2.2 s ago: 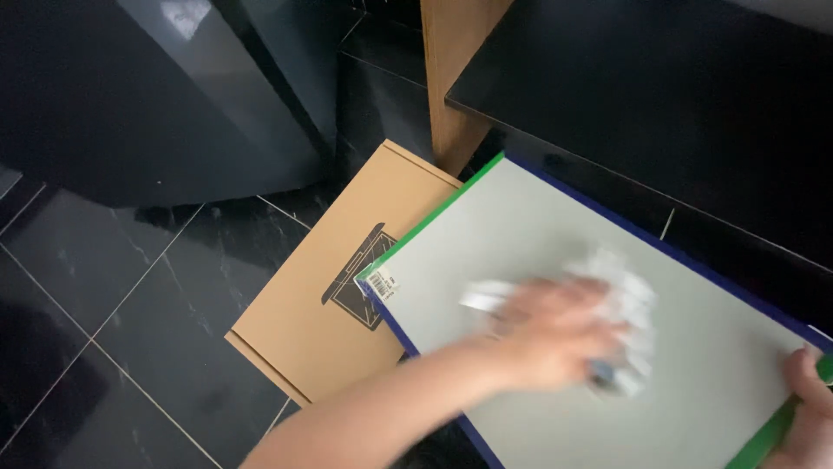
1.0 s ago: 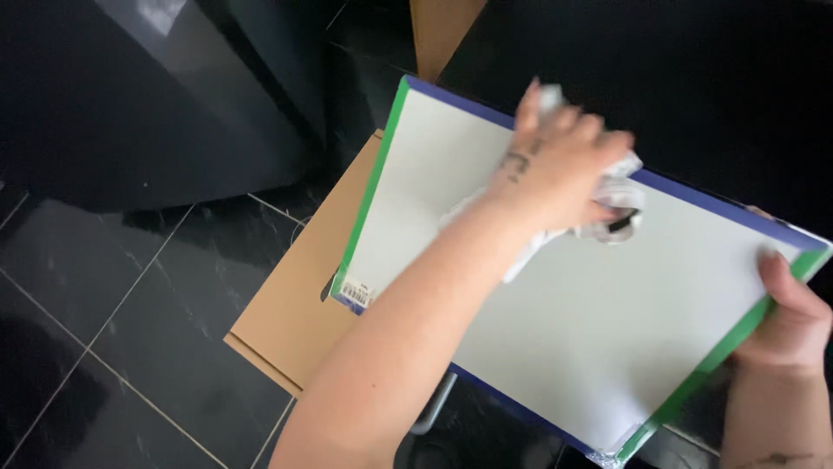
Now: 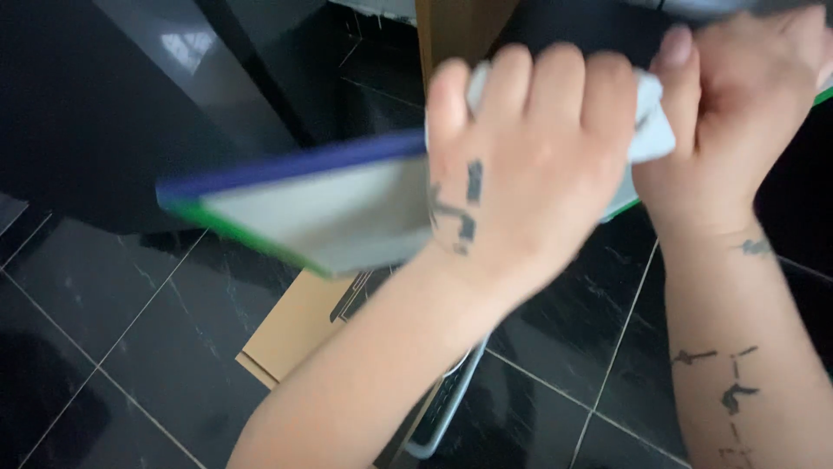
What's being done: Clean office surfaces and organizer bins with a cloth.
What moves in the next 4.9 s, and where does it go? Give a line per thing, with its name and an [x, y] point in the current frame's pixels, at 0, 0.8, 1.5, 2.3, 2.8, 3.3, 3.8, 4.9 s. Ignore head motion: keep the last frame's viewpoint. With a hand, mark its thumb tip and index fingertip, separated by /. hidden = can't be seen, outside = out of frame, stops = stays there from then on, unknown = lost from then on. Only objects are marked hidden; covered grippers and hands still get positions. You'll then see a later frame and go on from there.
white cloth: [573, 111] [628, 175] [615, 240] [637, 233] [637, 214] [636, 187] [602, 164] [562, 174]
whiteboard with green and blue frame: [423, 189] [413, 200] [607, 179] [581, 198] [592, 174] [594, 166] [578, 141] [581, 125]
left hand: [596, 103]/[592, 103] [644, 158]/[653, 135] [751, 233]/[730, 227] [625, 248]/[610, 164] [615, 232]/[587, 165] [610, 204]/[578, 159] [559, 195]/[556, 162] [521, 186]/[510, 159]

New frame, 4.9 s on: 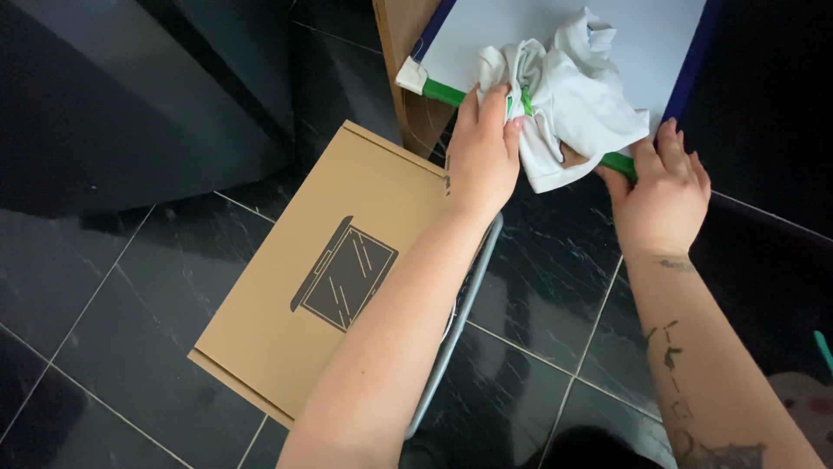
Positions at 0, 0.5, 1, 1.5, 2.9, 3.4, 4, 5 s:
white cloth: [566, 99] [468, 130] [355, 211] [372, 209] [358, 217] [395, 186] [332, 235] [280, 255]
left hand: [519, 117]/[506, 84] [431, 133]/[408, 102] [421, 231]/[411, 187] [433, 230]/[423, 196] [340, 192]/[313, 159] [419, 196]/[411, 154] [358, 250]/[360, 217] [288, 223]/[261, 203]
right hand: [600, 167]/[646, 140] [564, 192]/[635, 145] [448, 256]/[467, 210] [445, 263]/[464, 216] [446, 273]/[482, 212] [447, 274]/[498, 206] [453, 289]/[500, 207] [404, 289]/[418, 241]

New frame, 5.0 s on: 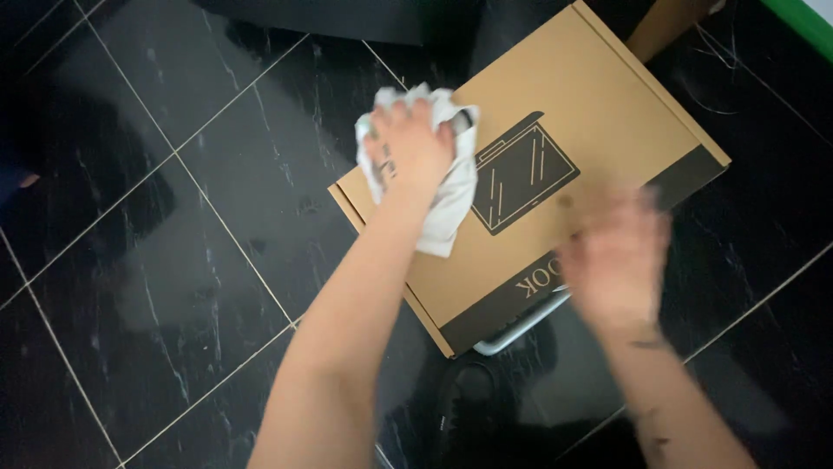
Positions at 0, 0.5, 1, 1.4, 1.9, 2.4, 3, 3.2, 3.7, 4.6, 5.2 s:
white cloth: [423, 163] [451, 130] [355, 174] [353, 199] [417, 312] [343, 194] [424, 253] [405, 201] [389, 210] [384, 249] [296, 220]
brown cardboard notebook box: [523, 180] [523, 180] [523, 180] [523, 180] [523, 180] [523, 180] [523, 180] [523, 180] [523, 180] [522, 150] [473, 138]
left hand: [446, 131]/[425, 100] [470, 163]/[472, 130] [355, 170]/[329, 143] [360, 201]/[326, 183] [400, 295]/[381, 291] [373, 204]/[342, 171] [464, 306]/[466, 260] [462, 249]/[451, 198] [433, 250]/[415, 205] [373, 224]/[361, 218] [285, 206]/[267, 196]
right hand: [557, 242]/[598, 196] [419, 321]/[452, 226] [419, 290]/[445, 227] [423, 292]/[446, 231] [455, 299]/[448, 234] [440, 291]/[452, 237] [490, 246]/[492, 198] [486, 216]/[491, 171] [524, 200]/[558, 156] [542, 228]/[516, 218] [500, 221]/[487, 210]

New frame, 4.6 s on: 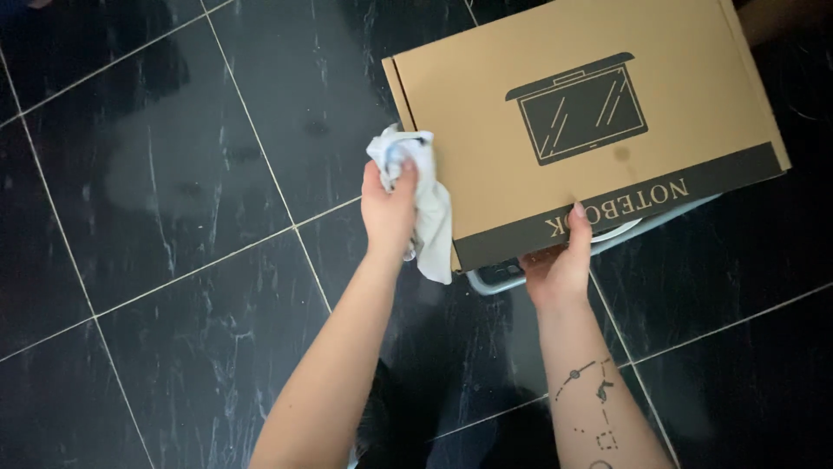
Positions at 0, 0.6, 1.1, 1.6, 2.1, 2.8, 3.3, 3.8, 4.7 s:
white cloth: [416, 193] [341, 138] [526, 126] [587, 139] [679, 216] outside outside outside outside
brown cardboard notebook box: [586, 124] [552, 92] [571, 88] [627, 95] [713, 152] [777, 141] outside outside outside
left hand: [414, 164]/[401, 157] [336, 120]/[318, 106] [576, 222]/[593, 164] [596, 281]/[659, 191] [670, 369]/[763, 295] [660, 329]/[827, 283] outside outside outside
right hand: [580, 208]/[552, 196] [549, 185]/[532, 177] [599, 183]/[553, 151] [662, 196]/[624, 175] [757, 286]/[706, 231] outside outside [779, 231]/outside outside

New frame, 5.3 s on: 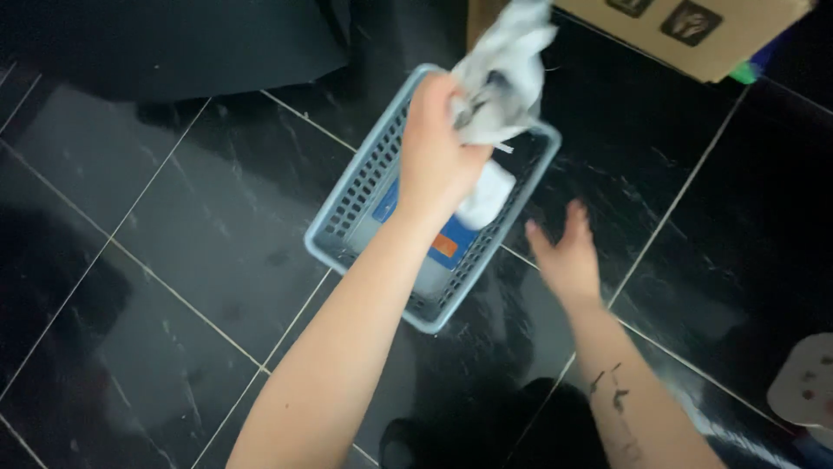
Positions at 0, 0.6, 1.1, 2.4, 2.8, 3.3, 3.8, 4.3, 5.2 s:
white cloth: [501, 98] [357, 217] [376, 217] [442, 164] [462, 72] outside outside outside outside
gray-blue plastic basket with contents: [432, 202] [440, 188] [449, 194] [564, 195] [619, 130] outside outside outside outside
left hand: [482, 132]/[460, 93] [349, 211]/[342, 194] [369, 212]/[365, 196] [428, 139]/[436, 125] [454, 37]/[454, 13] outside outside outside outside
right hand: [531, 225]/[584, 196] [463, 262]/[475, 257] [478, 273]/[493, 255] [595, 284]/[604, 281] [697, 197]/[709, 212] outside outside outside outside

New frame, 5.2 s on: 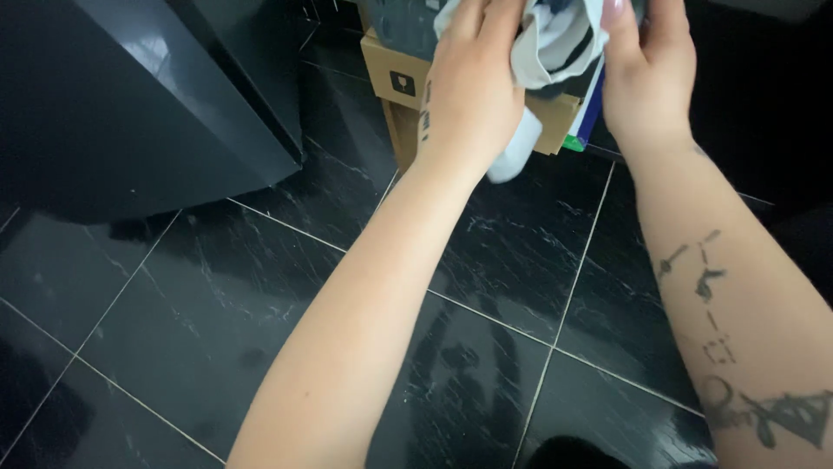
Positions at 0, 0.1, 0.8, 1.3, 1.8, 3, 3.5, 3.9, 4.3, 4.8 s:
white cloth: [540, 59] [549, 57] [564, 88] [750, 218] outside outside [755, 416] [732, 442] outside outside
gray-blue plastic basket with contents: [475, 26] [478, 29] [519, 31] [519, 31] [519, 31] hidden hidden hidden hidden hidden
left hand: [525, 58]/outside [527, 53]/outside [542, 112]/[538, 59] [763, 245]/[719, 204] outside outside [778, 418]/[753, 376] [730, 454]/[717, 418] outside/[731, 458] outside
right hand: [606, 15]/outside [609, 3]/outside [545, 111]/[626, 24] [776, 253]/[788, 211] outside outside outside outside outside outside

